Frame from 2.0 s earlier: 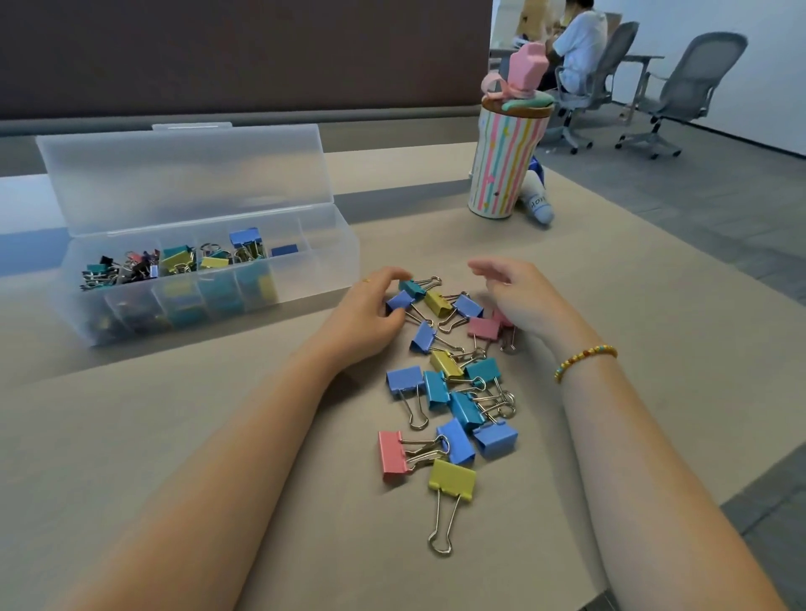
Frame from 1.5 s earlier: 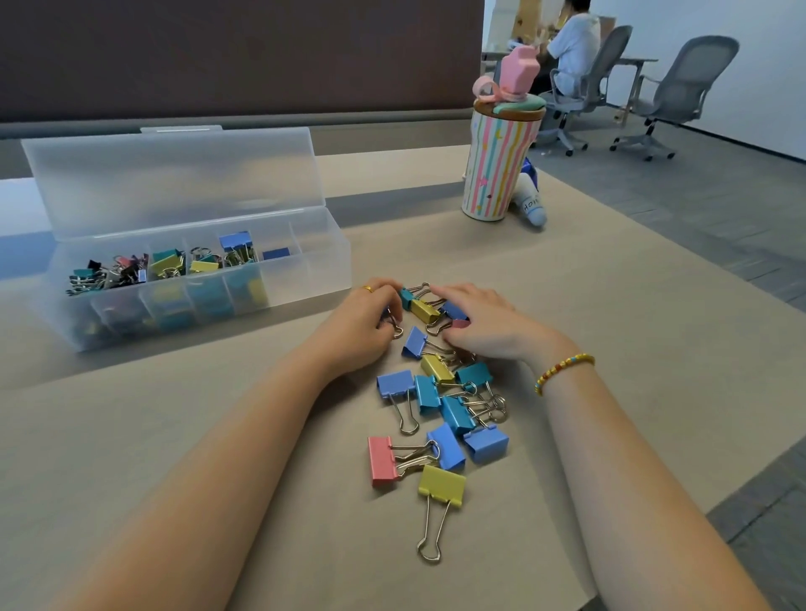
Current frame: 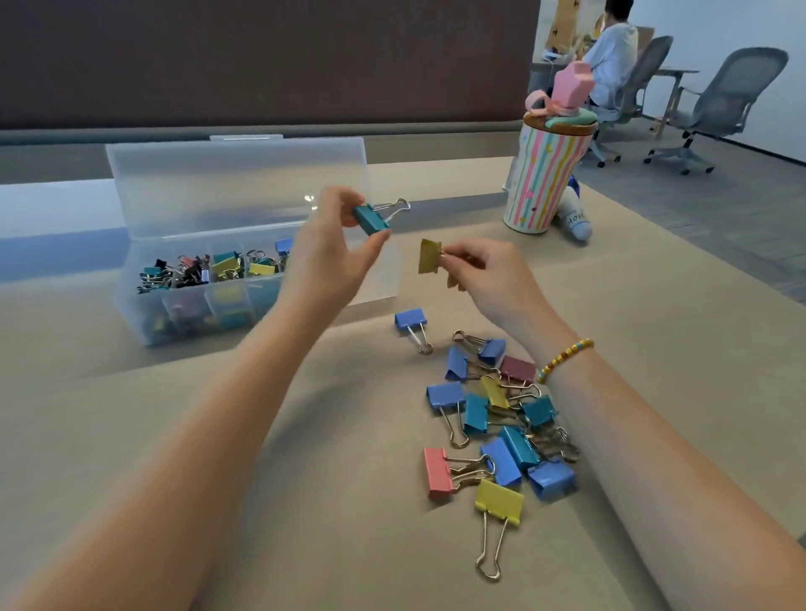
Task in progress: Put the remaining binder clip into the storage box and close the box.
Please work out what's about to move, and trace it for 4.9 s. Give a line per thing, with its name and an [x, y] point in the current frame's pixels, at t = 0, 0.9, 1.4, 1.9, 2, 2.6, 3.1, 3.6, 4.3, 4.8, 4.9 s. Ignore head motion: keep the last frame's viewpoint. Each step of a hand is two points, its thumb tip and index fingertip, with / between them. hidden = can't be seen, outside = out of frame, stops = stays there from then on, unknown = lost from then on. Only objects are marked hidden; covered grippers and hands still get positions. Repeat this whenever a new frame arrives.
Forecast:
teal binder clip: [370, 219] [298, 230] [329, 259] [329, 259] [329, 259] [329, 259] [329, 259] [329, 259] hidden hidden hidden
blue binder clip: [411, 320] [411, 320] [411, 320] [411, 320] [417, 319] [393, 287] [310, 215] [318, 222] [328, 257] stops
blue binder clip: [492, 350] [492, 350] [492, 350] [492, 350] [492, 350] [455, 310] hidden hidden hidden hidden hidden
left hand: [386, 228]/[361, 194] [308, 229]/[296, 215] [306, 221]/[306, 214] [411, 283]/[383, 302] [434, 316]/[388, 331] [392, 287]/[379, 303] [292, 216]/[294, 226] [299, 219]/[303, 230] [304, 208]/[309, 212] [485, 377]/[483, 336] [475, 364]/[477, 334]
right hand: [440, 254]/[428, 258] [333, 220]/[323, 222] [346, 222]/[334, 224] [453, 276]/[443, 280] [455, 317]/[459, 310] [424, 299]/[430, 304] [327, 234]/[328, 249] [320, 210]/[320, 227] [385, 215]/[359, 209] [494, 312]/[477, 299] [498, 339]/[476, 308]

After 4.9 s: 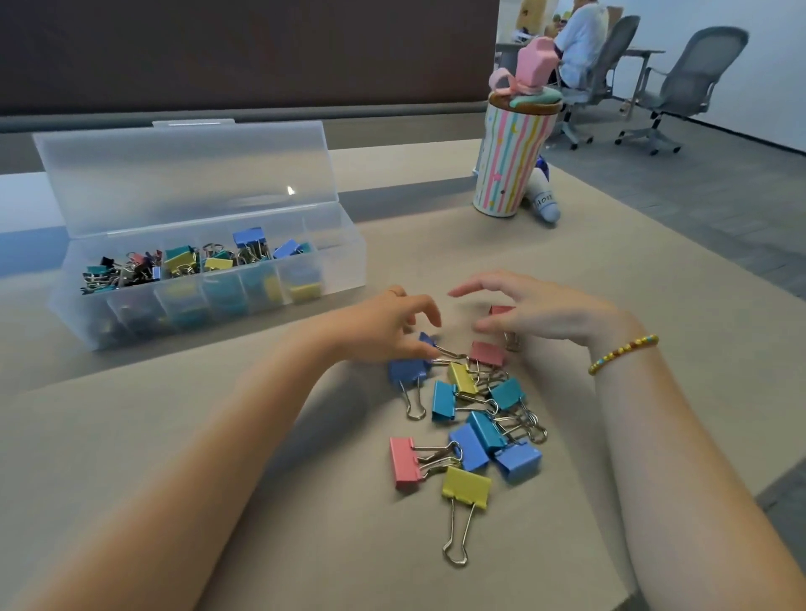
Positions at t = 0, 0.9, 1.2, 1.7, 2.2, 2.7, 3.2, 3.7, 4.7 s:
blue binder clip: [427, 343] [376, 308] [365, 285] [285, 207] [223, 198] [250, 208] [299, 239] [294, 240] [283, 243]
pink binder clip: [487, 354] [464, 307] [460, 312] [408, 236] [347, 258] [297, 276] stops
yellow binder clip: [462, 379] [462, 379] [462, 379] [462, 379] [462, 379] [462, 379] [462, 379] [462, 379] [417, 349]
blue binder clip: [407, 370] [407, 370] [407, 370] [407, 370] [407, 370] [407, 370] [407, 370] [407, 370] [367, 298]
left hand: [443, 351]/[445, 321] [385, 312]/[390, 292] [380, 287]/[381, 273] [310, 202]/[312, 200] [247, 189]/[251, 191] [278, 199]/[275, 196] [255, 206]/[264, 216] [360, 251]/[364, 251] [394, 299]/[377, 296]
right hand: [466, 325]/[443, 295] [455, 308]/[435, 291] [459, 310]/[427, 294] [379, 223]/[383, 235] [265, 236]/[303, 241] [289, 194]/[291, 214] [293, 201]/[285, 209] [409, 222]/[387, 225] [421, 363]/[424, 343]

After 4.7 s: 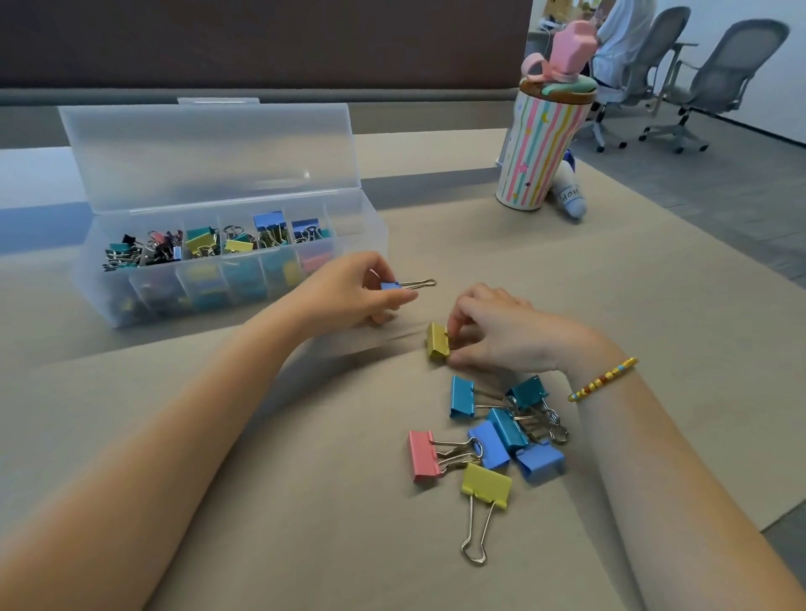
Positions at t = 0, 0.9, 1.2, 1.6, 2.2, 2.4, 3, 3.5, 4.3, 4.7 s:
yellow binder clip: [437, 341] [347, 206] [336, 199] [316, 196] [313, 194] [308, 213] [305, 217] stops
blue binder clip: [390, 287] [326, 244] [308, 231] [304, 232] [310, 228] [310, 231] hidden hidden hidden hidden
blue binder clip: [489, 445] [489, 445] [489, 445] [489, 445] [489, 445] [489, 445] [489, 445] [489, 445] [421, 350] [417, 346]
large pink binder clip: [423, 455] [423, 455] [423, 455] [423, 455] [423, 455] [423, 455] [423, 455] [423, 455] [375, 367] [353, 354]
large yellow binder clip: [486, 485] [486, 485] [486, 485] [486, 485] [486, 485] [486, 485] [486, 485] [490, 482] [389, 368] [389, 368]
left hand: [417, 290]/[398, 286] [337, 201]/[287, 222] [301, 222]/[305, 220] [296, 210]/[303, 215] [308, 222]/[309, 225] [300, 223]/[301, 226] [342, 226]/[345, 247] [492, 489]/[438, 360] [397, 378]/[385, 332] [369, 355]/[365, 311]
right hand: [440, 356]/[445, 336] [371, 185]/[355, 193] [354, 183]/[341, 189] [329, 181]/[321, 198] [326, 176]/[326, 202] [316, 194]/[329, 217] [387, 214]/[374, 228] [465, 324]/[440, 324] [448, 352]/[406, 320] [402, 348]/[396, 320]

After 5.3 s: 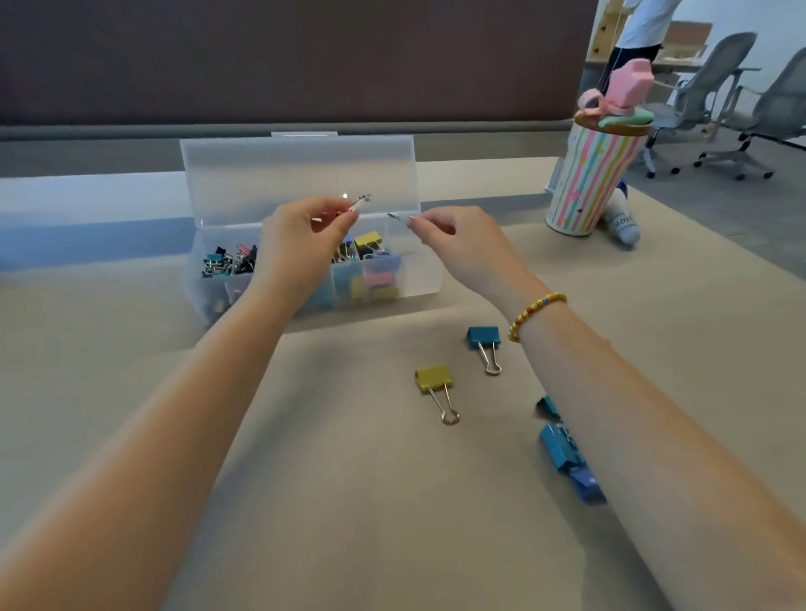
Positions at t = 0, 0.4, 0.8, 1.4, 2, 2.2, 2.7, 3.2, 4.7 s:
teal binder clip: [484, 336] [484, 336] [484, 336] [484, 334] [481, 297] [482, 240] [438, 208] [421, 247] [421, 247]
teal binder clip: [548, 407] [548, 407] [548, 407] [548, 407] [548, 407] [548, 407] [548, 407] [548, 407] [464, 327]
teal binder clip: [560, 447] [560, 447] [560, 447] [560, 447] [560, 447] [560, 447] [560, 447] [560, 447] [478, 349]
blue binder clip: [428, 227] [424, 258] [421, 281] stops
blue binder clip: [587, 484] [587, 484] [587, 484] [587, 484] [587, 484] [587, 484] [587, 484] [587, 484] [534, 364]
large pink binder clip: [324, 219] [338, 215] [368, 233] [420, 263] stops
large yellow binder clip: [433, 378] [433, 378] [433, 378] [443, 374] [429, 275] [411, 210] [413, 250] hidden hidden
left hand: [355, 210]/[357, 202] [362, 207]/[360, 212] [425, 213]/[409, 221] [475, 380]/[430, 343] [446, 269]/[441, 276] [418, 193]/[420, 195] [407, 238]/[411, 242] [411, 229]/[415, 233] [469, 323]/[477, 313]
right hand: [410, 212]/[404, 225] [386, 216]/[416, 229] [450, 206]/[451, 242] [464, 337]/[490, 321] [465, 300]/[478, 302] [469, 239]/[478, 250] [427, 208]/[439, 211] [469, 226]/[441, 218] [491, 366]/[506, 306]

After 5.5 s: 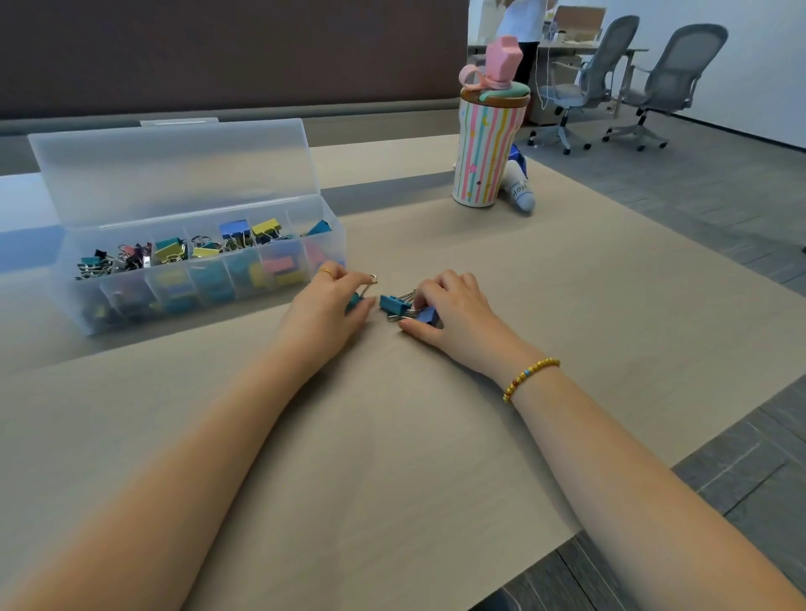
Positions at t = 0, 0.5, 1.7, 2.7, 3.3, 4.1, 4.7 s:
pink binder clip: hidden [417, 279] [311, 223] [318, 229] [318, 229] hidden hidden
teal binder clip: [354, 301] [283, 210] [291, 241] hidden hidden hidden hidden
teal binder clip: [393, 305] [393, 305] [393, 305] [393, 305] [393, 305] [294, 221] [277, 246]
blue binder clip: [427, 315] [424, 263] hidden [329, 193] [312, 225] hidden hidden
left hand: [372, 294]/[372, 271] [307, 191]/[307, 203] [290, 216]/[303, 215] [277, 193]/[290, 214] [276, 218]/[317, 215] [265, 213]/[284, 211] [274, 255]/[273, 228]
right hand: [399, 319]/[414, 302] [415, 234]/[398, 266] [306, 146]/[307, 179] [304, 190]/[321, 212] [316, 200]/[320, 227] [289, 211]/[305, 209] [335, 235]/[314, 222]

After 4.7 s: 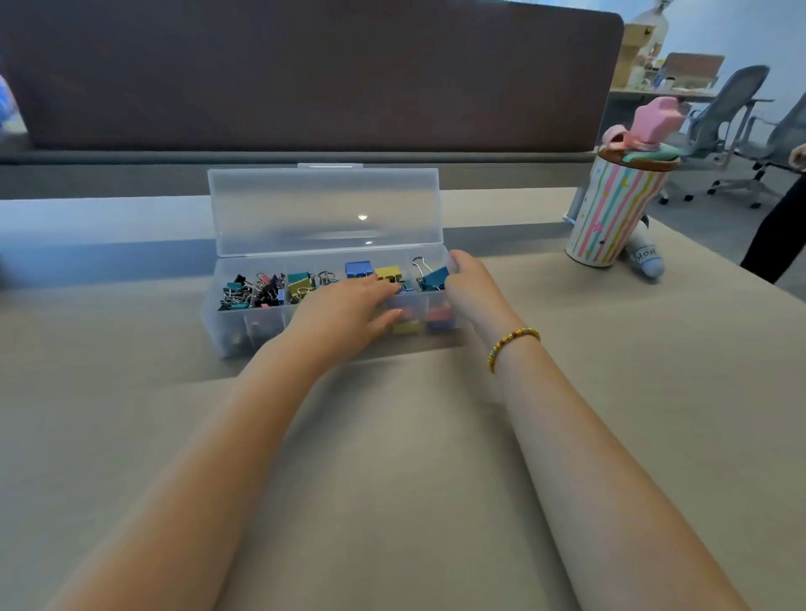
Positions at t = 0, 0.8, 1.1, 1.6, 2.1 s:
clear plastic storage box: [331, 294] [320, 334] [323, 329] stops
left hand: [404, 302]/[402, 273] [129, 240]/[169, 263] [111, 221]/[204, 258] [200, 305]/[207, 263] [299, 366]/[281, 275]
right hand: [457, 285]/[435, 268] [443, 233]/[426, 244] [471, 224]/[420, 246] [430, 279]/[431, 266] [352, 300]/[360, 313]

